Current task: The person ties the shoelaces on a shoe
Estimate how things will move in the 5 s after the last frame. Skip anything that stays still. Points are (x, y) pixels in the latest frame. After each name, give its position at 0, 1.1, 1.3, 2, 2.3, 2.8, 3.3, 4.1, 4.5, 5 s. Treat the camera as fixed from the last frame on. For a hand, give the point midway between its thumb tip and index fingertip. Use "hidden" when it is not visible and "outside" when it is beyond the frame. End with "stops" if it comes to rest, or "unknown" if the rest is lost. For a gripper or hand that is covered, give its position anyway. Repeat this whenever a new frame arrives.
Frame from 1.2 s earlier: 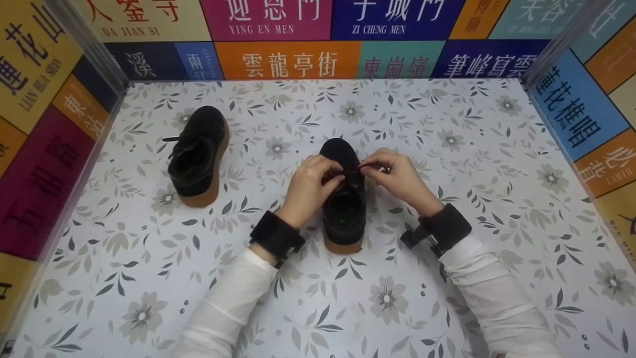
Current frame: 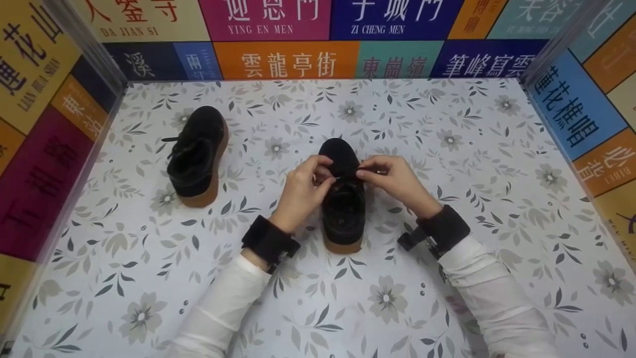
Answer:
left hand: (338, 167) (346, 165) (352, 163) (339, 165) (335, 169) (326, 173) (320, 174) (316, 182) (323, 182) (330, 196)
right hand: (363, 167) (368, 165) (365, 165) (364, 175) (370, 171) (374, 172) (383, 179) (389, 189) (384, 184) (376, 192)

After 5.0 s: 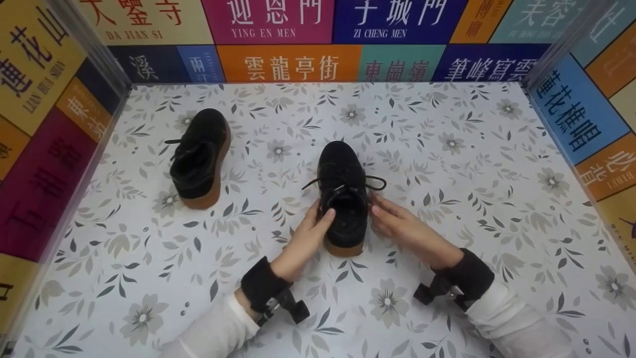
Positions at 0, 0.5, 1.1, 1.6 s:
black shoe with brown sole: (343, 199) (343, 198) (314, 182) (279, 158)
black shoelace: (345, 185) (345, 184) (316, 166) (280, 142)
left hand: (331, 199) (338, 193) (309, 178) (273, 158)
right hand: (378, 195) (367, 196) (339, 181) (298, 155)

